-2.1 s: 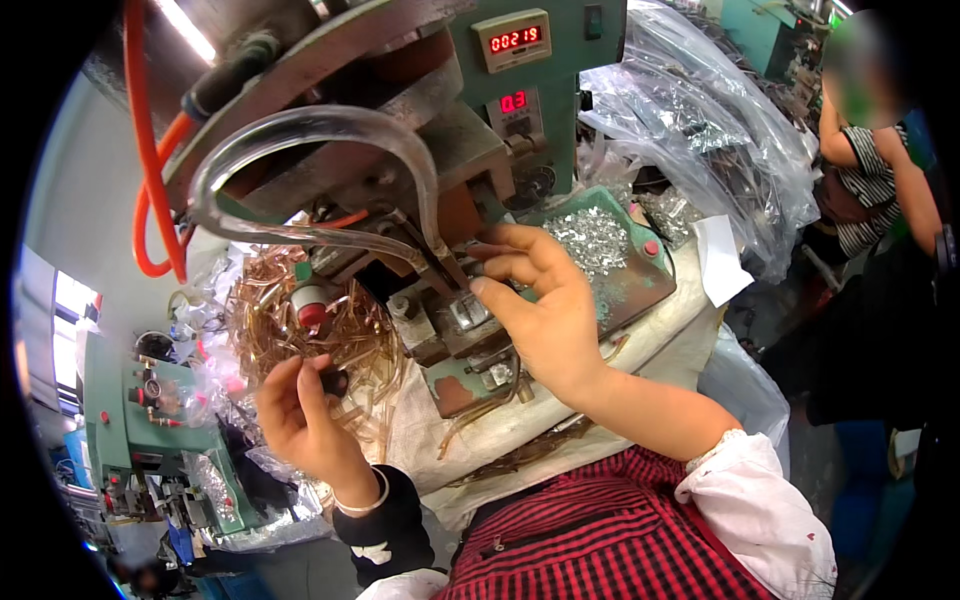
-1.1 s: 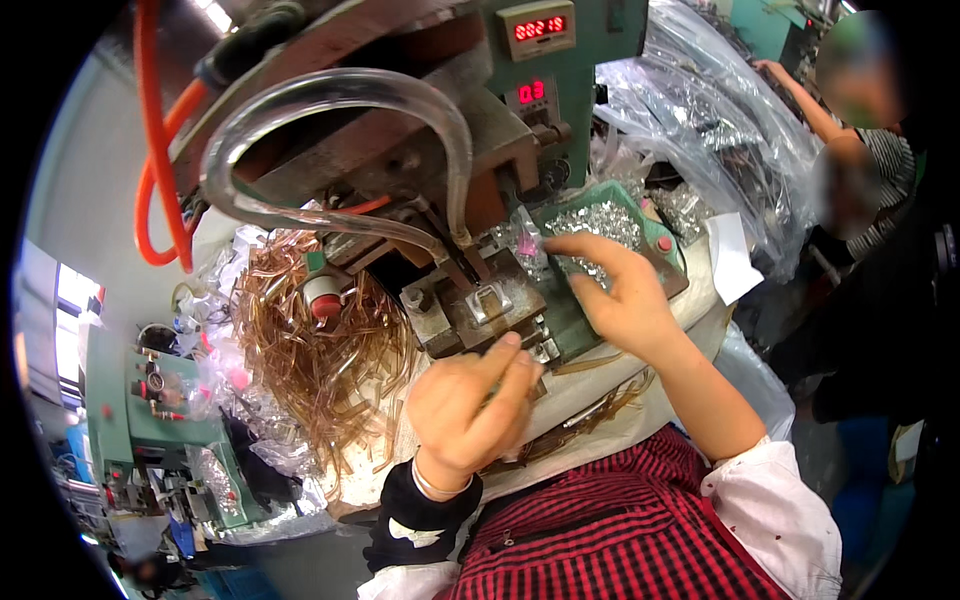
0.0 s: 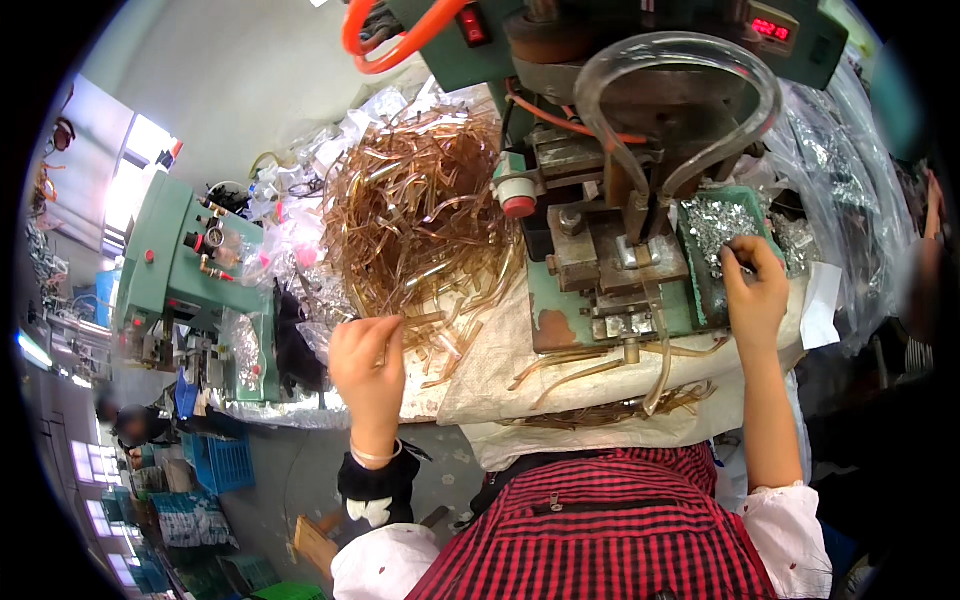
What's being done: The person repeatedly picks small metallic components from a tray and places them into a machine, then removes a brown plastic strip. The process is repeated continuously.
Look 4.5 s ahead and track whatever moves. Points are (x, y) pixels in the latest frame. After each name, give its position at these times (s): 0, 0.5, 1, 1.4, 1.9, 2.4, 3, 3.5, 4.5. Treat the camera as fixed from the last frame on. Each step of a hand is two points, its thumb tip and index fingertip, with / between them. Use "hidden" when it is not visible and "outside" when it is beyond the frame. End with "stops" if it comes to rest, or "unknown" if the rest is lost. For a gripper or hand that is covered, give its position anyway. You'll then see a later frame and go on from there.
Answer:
brown translucent plastic strip: hidden hidden (550, 185) (668, 360) (650, 332) (660, 341) (660, 341) hidden hidden
brown translucent plastic strip: hidden hidden hidden hidden hidden hidden (459, 269) (616, 292) (670, 333)
left hand: (400, 328)/(396, 323) (443, 280)/(439, 274) (492, 187)/(498, 178) (666, 330)/(668, 326) (637, 350)/(648, 334) (396, 343)/(402, 332) (464, 280)/(461, 268) (613, 309)/(604, 294) (375, 348)/(364, 337)
right hand: (730, 255)/(735, 249) (709, 271)/(708, 257) (635, 237)/(645, 202) (726, 230)/(738, 187) (715, 276)/(723, 269) (723, 240)/(723, 230) (651, 236)/(667, 195) (648, 277)/(661, 205) (738, 281)/(744, 273)

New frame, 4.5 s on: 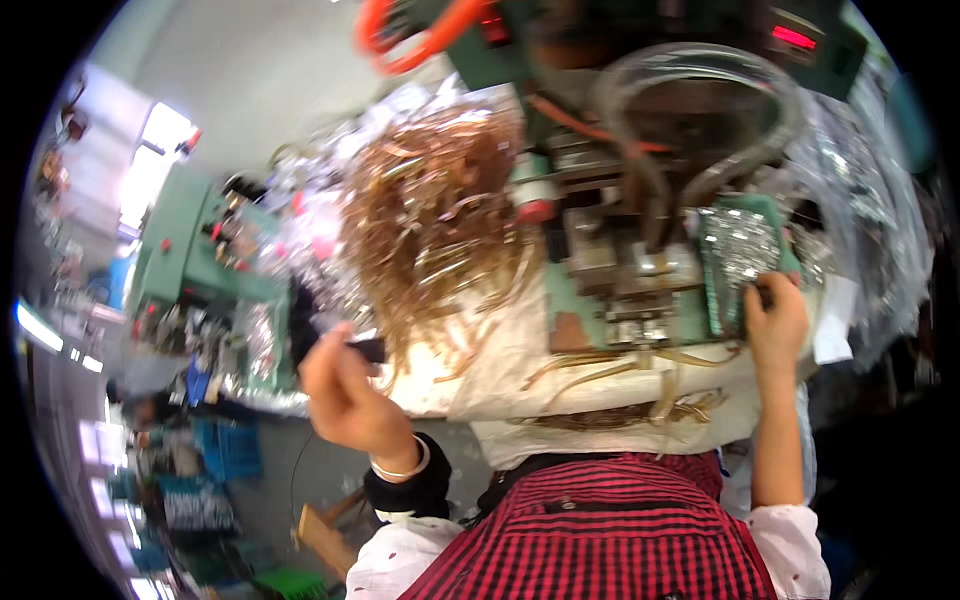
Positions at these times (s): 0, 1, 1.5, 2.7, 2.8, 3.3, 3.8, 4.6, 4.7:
brown translucent plastic strip: hidden hidden (451, 286) (650, 382) (649, 358) (657, 355) (657, 355) hidden hidden
brown translucent plastic strip: hidden hidden hidden hidden hidden hidden (455, 292) (461, 322) (523, 278)
left hand: (376, 355)/(365, 344) (408, 343)/(405, 338) (431, 280)/(431, 271) (660, 340)/(666, 330) (645, 364)/(653, 347) (420, 368)/(424, 361) (444, 285)/(448, 281) (488, 326)/(464, 297) (498, 284)/(478, 266)
right hand: (748, 291)/(755, 283) (655, 250)/(675, 202) (646, 247)/(664, 193) (737, 297)/(746, 291) (737, 292)/(746, 288) (739, 258)/(740, 245) (661, 249)/(683, 204) (684, 239)/(695, 203) (722, 250)/(735, 227)

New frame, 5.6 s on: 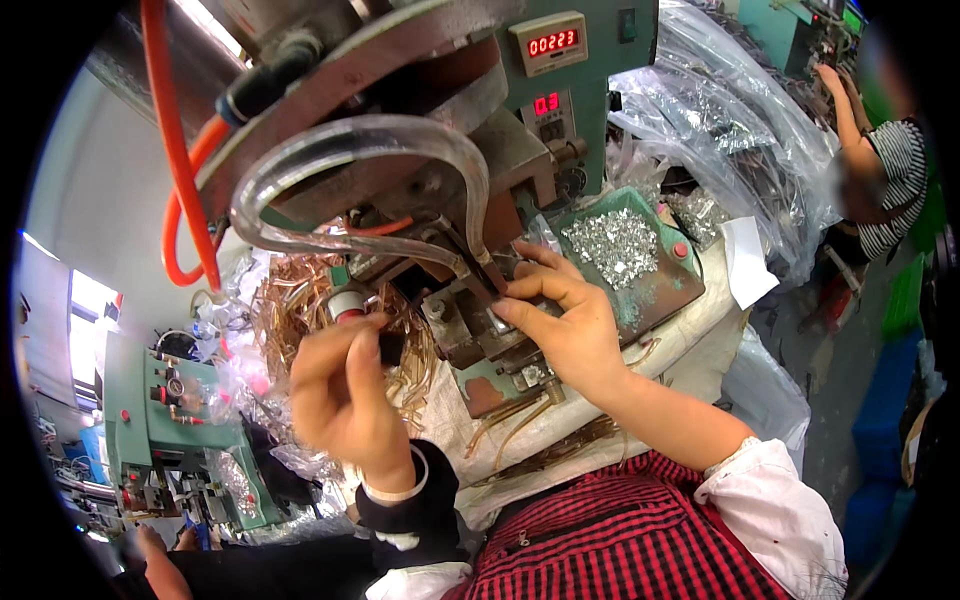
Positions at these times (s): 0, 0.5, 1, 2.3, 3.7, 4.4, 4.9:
brown translucent plastic strip: (378, 321) (502, 388) (553, 396) (548, 366) hidden hidden hidden
brown translucent plastic strip: hidden hidden hidden hidden (374, 315) (521, 383) (560, 384)
left hand: (359, 344)/(352, 341) (502, 379)/(490, 380) (552, 363)/(551, 366) (532, 393)/(528, 387) (356, 340)/(346, 332) (512, 379)/(508, 374) (548, 370)/(549, 365)
right hand: (500, 313)/(504, 297) (532, 327)/(512, 284) (652, 290)/(652, 271) (629, 270)/(636, 260) (507, 306)/(511, 256) (533, 312)/(515, 243) (627, 291)/(632, 282)

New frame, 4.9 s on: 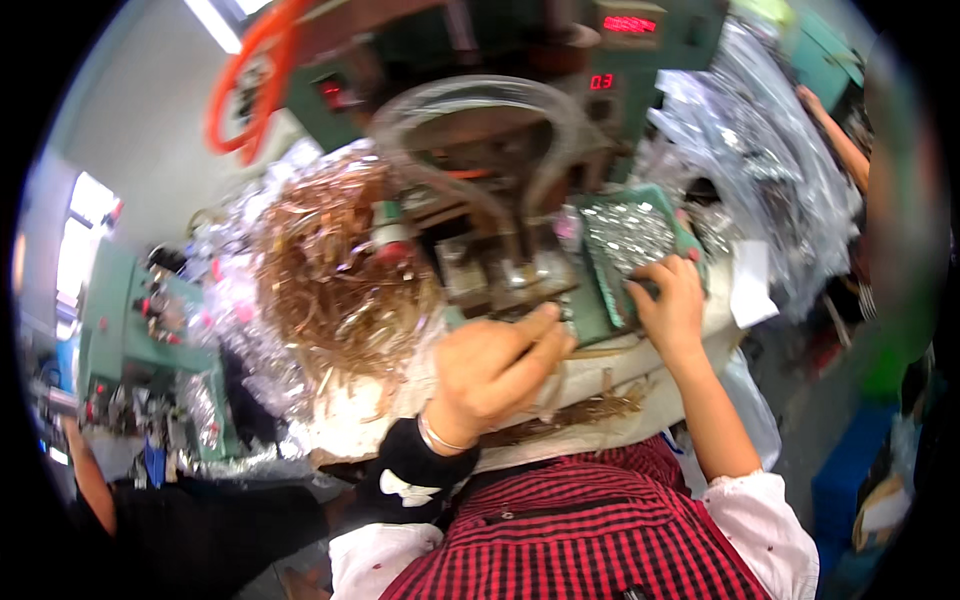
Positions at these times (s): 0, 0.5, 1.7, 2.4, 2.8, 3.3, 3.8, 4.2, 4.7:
brown translucent plastic strip: (555, 360) (574, 346) hidden hidden hidden hidden hidden hidden hidden
brown translucent plastic strip: hidden hidden (537, 350) (559, 363) (561, 352) (561, 352) hidden hidden hidden
brown translucent plastic strip: hidden hidden hidden hidden hidden (365, 278) (363, 354) (557, 365) (566, 357)
left hand: (555, 338)/(560, 331) (312, 375)/(308, 369) (538, 335)/(535, 325) (528, 373)/(534, 355) (333, 349)/(329, 340) (357, 296)/(356, 278) (395, 331)/(395, 321) (557, 339)/(562, 335) (502, 387)/(498, 369)
right hand: (637, 284)/(644, 277) (630, 255)/(631, 244) (551, 280)/(557, 216) (651, 284)/(657, 279) (641, 247)/(638, 237) (583, 260)/(581, 241) (527, 278)/(542, 217) (662, 230)/(671, 204) (653, 273)/(658, 271)

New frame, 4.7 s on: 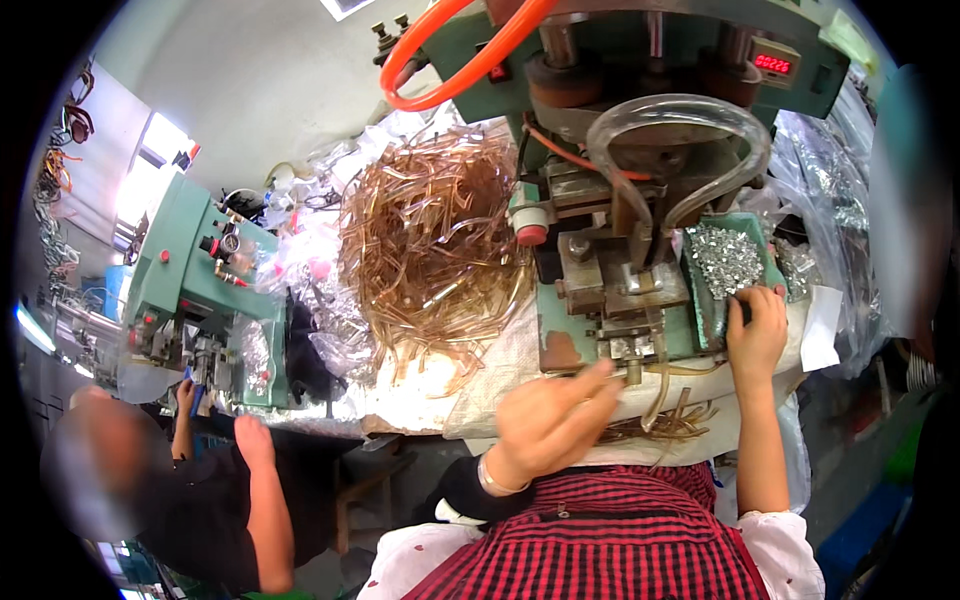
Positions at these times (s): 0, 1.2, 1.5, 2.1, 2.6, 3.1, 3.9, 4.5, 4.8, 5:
brown translucent plastic strip: hidden (486, 292) (630, 385) (659, 368) (660, 363) (660, 363) hidden hidden hidden hidden
brown translucent plastic strip: hidden hidden hidden hidden hidden hidden (650, 393) (655, 368) (664, 363) (664, 363)
left hand: (593, 387)/(598, 369) (467, 287)/(462, 277) (637, 360)/(639, 355) (652, 360)/(660, 348) (436, 358)/(442, 349) (419, 268)/(410, 246) (646, 342)/(654, 330) (646, 336)/(660, 319) (428, 367)/(424, 354) (433, 355)/(438, 348)
right hand: (739, 300)/(745, 298) (648, 263)/(663, 226) (665, 300)/(675, 234) (725, 301)/(733, 296) (728, 278)/(732, 274) (686, 280)/(688, 264) (726, 302)/(720, 276) (731, 311)/(739, 305) (738, 307)/(742, 300) (731, 280)/(733, 264)

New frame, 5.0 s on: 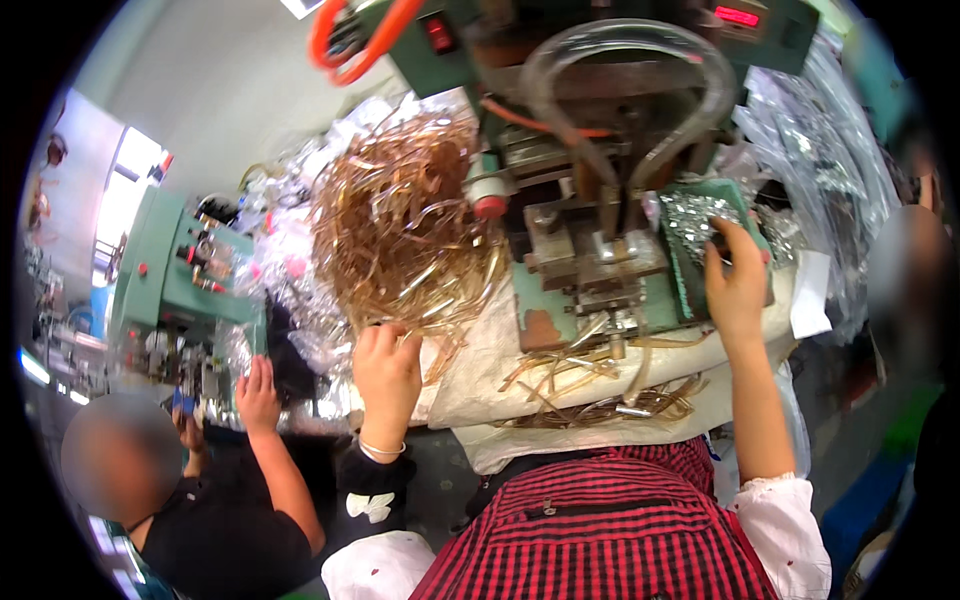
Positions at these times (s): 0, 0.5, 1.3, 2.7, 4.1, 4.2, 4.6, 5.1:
brown translucent plastic strip: hidden hidden (400, 203) (636, 337) hidden hidden hidden hidden
left hand: (411, 345)/(415, 337) (419, 317)/(421, 309) (449, 181)/(456, 173) (389, 318)/(390, 306) (638, 307)/(637, 307) (634, 311)/(640, 308) (393, 335)/(387, 329) (383, 303)/(385, 293)
right hand: (710, 247)/(712, 231) (705, 252)/(706, 237) (619, 224)/(639, 179) (709, 254)/(711, 244) (746, 278)/(744, 249) (735, 287)/(734, 268) (738, 273)/(740, 261) (741, 280)/(740, 268)

